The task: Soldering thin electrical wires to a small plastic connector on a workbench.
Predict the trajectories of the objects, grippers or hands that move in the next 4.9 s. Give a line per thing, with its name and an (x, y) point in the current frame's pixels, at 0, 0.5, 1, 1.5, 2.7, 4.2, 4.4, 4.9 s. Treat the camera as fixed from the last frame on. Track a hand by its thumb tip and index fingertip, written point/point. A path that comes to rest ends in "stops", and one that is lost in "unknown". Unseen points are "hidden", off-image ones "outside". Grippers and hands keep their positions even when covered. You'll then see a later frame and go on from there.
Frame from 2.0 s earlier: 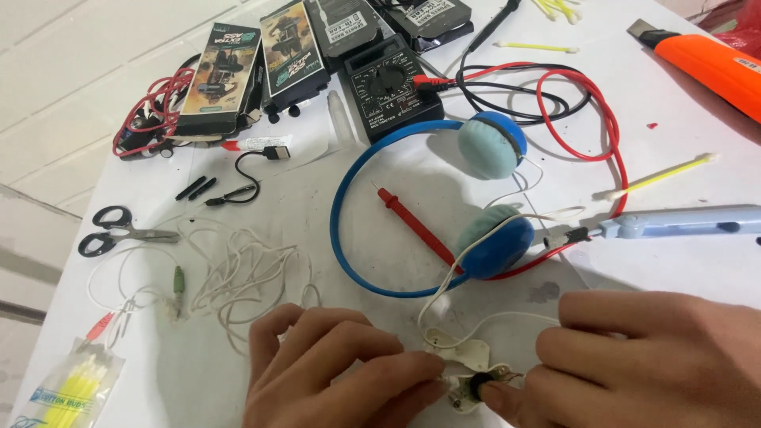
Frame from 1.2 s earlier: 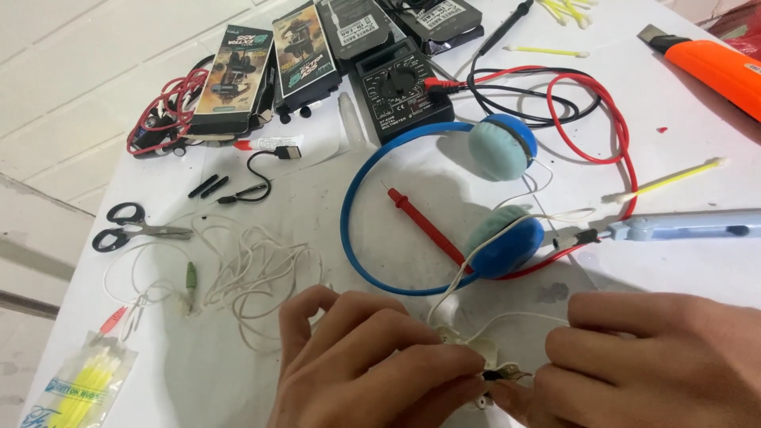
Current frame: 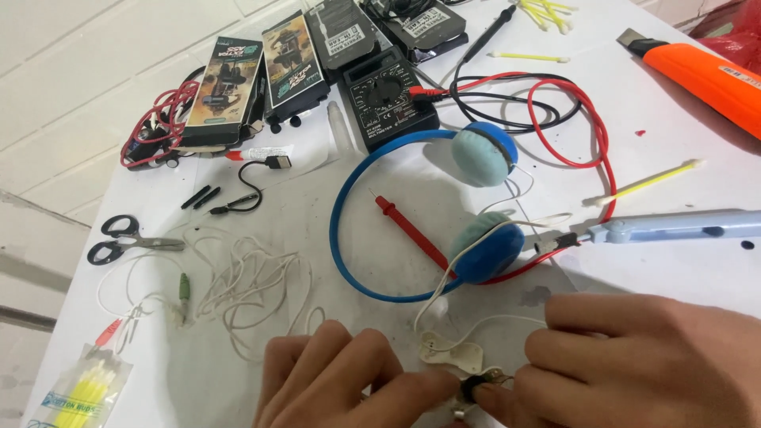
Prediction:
left hand: (483, 399)/(458, 387) (459, 398)/(449, 401) (438, 393)/(437, 375) (424, 416)/(431, 401) (442, 398)/(446, 401) (447, 376)/(431, 356) (454, 378)/(441, 352) (462, 384)/(435, 404)
right hand: (491, 398)/(561, 400) (496, 397)/(573, 402) (496, 402)/(558, 400) (486, 407)/(556, 402) (504, 409)/(537, 398) (495, 398)/(554, 398) (492, 399)/(554, 397) (501, 406)/(560, 402)

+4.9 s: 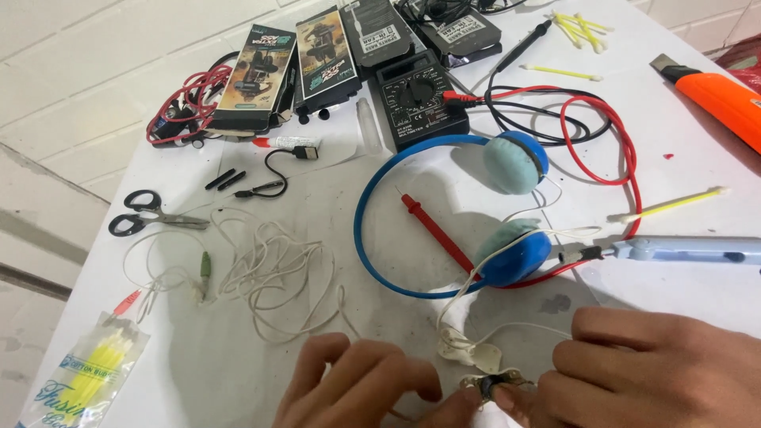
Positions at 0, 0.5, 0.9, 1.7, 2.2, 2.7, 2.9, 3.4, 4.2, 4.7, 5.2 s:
small white connector housing with black dial: (490, 384) (490, 385) (493, 384) (490, 384) (488, 385) (490, 386) (491, 384) (490, 383) (487, 380) (487, 381) (472, 395)
left hand: (480, 383)/(453, 399) (459, 396)/(453, 402) (459, 382)/(463, 390) (460, 404)/(474, 396) (458, 394)/(450, 397) (450, 387)/(453, 394) (461, 385)/(469, 389) (462, 370)/(438, 407) (469, 385)/(450, 362) (468, 408)/(460, 379) (448, 406)/(434, 385)
right hand: (514, 407)/(573, 409) (510, 405)/(566, 407) (511, 404)/(564, 406) (508, 402)/(545, 399) (518, 407)/(530, 397) (503, 404)/(568, 403) (505, 403)/(571, 403) (514, 413)/(566, 408) (498, 392)/(581, 396) (502, 392)/(512, 380) (509, 411)/(489, 393)

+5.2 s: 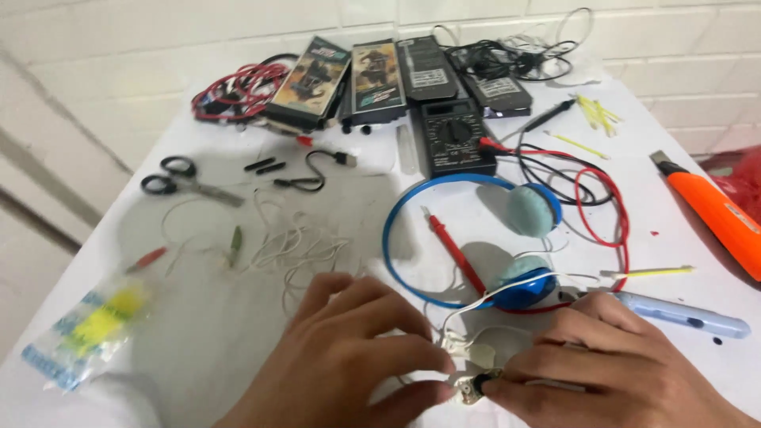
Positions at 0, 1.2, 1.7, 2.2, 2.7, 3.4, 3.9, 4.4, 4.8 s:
small white connector housing with black dial: (478, 385) (474, 393) (497, 394) (502, 376) (494, 356) (470, 368) (461, 402) (461, 404) (465, 406)
left hand: (458, 390)/(449, 371) (447, 383)/(430, 410) (462, 382)/(444, 389) (478, 383)/(464, 385) (476, 372)/(464, 356) (468, 382)/(451, 377) (436, 394)/(440, 404) (430, 390)/(431, 413) (428, 388)/(432, 411)
right hand: (508, 401)/(489, 388) (495, 415)/(491, 393) (502, 406)/(496, 376) (518, 385)/(507, 370) (511, 363)/(499, 369) (481, 388)/(476, 367) (474, 423)/(476, 411) (474, 416)/(474, 407) outside/(473, 416)

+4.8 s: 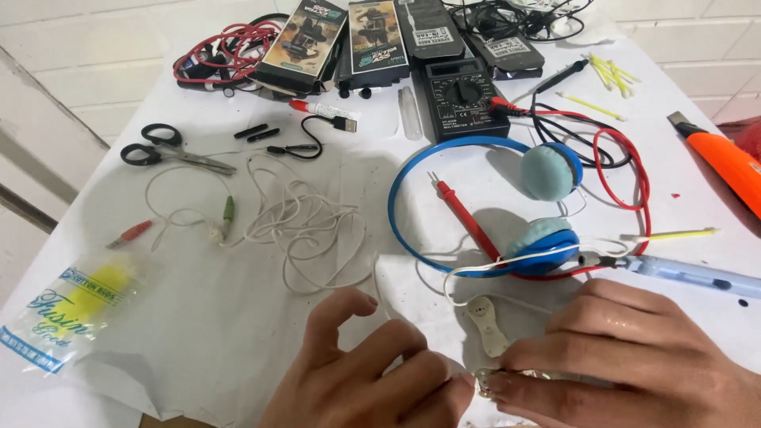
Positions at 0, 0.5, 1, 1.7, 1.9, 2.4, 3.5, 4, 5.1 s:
small white connector housing with black dial: (487, 382) (489, 374) (506, 369) (514, 364) (516, 367) (513, 365) (509, 362) (515, 358) (510, 353)
left hand: (447, 363)/(451, 388) (448, 362)/(445, 392) (486, 379)/(480, 377) (492, 380)/(508, 352) (488, 371)/(486, 354) (514, 378)/(478, 372) (535, 360)/(496, 298) (536, 357)/(519, 316) (540, 353)/(514, 330)
right hand: (523, 411)/(495, 392) (507, 405)/(504, 397) (552, 407)/(522, 366) (603, 401)/(554, 352) (583, 398)/(568, 355) (559, 365)/(548, 351) (544, 354)/(535, 342) (566, 378)/(546, 342) (549, 360)/(560, 351)

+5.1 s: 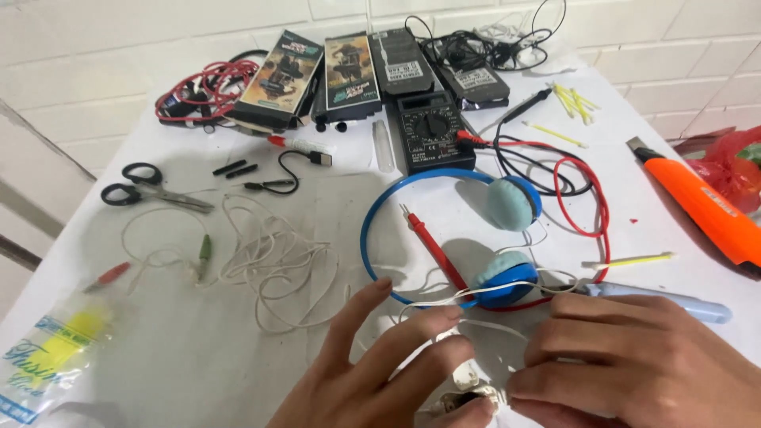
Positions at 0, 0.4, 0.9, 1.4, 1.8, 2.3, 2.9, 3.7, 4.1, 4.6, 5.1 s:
small white connector housing with black dial: (470, 399) (471, 403) (474, 399) (477, 400) (491, 395) (490, 390) (483, 392) hidden hidden hidden hidden
left hand: (496, 401)/(473, 375) (439, 412)/(423, 393) (481, 417)/(433, 396) (474, 412)/(444, 399) (482, 413)/(488, 403) (484, 427)/(490, 409) outside/(496, 413) (294, 240)/(307, 197) (327, 282)/(335, 249) (274, 246)/(266, 208) (284, 246)/(285, 226)
right hand: (509, 404)/(522, 393) (535, 405)/(526, 380) (520, 403)/(512, 383) (506, 390)/(518, 390) (512, 379)/(537, 402) (508, 369)/(537, 388) (581, 390)/(560, 360) (673, 218)/(686, 167) outside (698, 163)/(692, 115) (597, 194)/(591, 176)

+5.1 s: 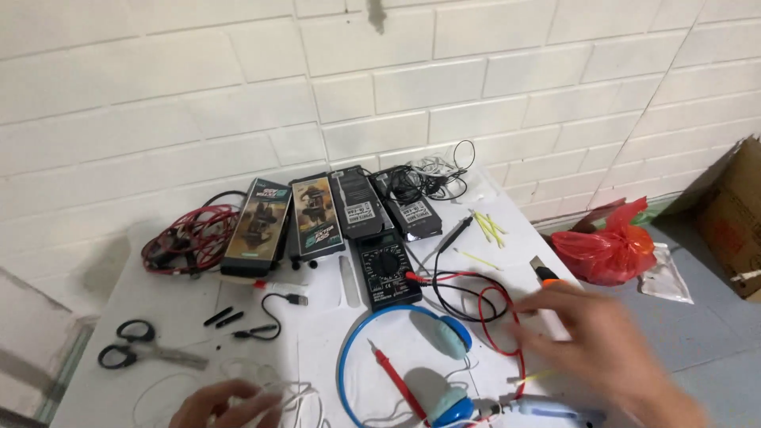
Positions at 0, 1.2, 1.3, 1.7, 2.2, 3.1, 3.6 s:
blue headphones: (404, 369) (390, 360) (392, 364) (385, 365) stops
yellow cotton swab: (535, 374) (535, 374) hidden hidden hidden (519, 390) (527, 383)
left hand: (279, 401)/(280, 385) (162, 426)/(156, 401) (163, 427)/(153, 399) outside/(142, 419) (207, 400)/(205, 397) (229, 394)/(214, 373) outside/(87, 423)
right hand: (513, 332)/(509, 314) (426, 343)/(457, 341) (417, 347)/(454, 335) (558, 281)/(560, 269) (550, 271)/(554, 252) (526, 374)/(515, 364) (533, 386)/(529, 378)

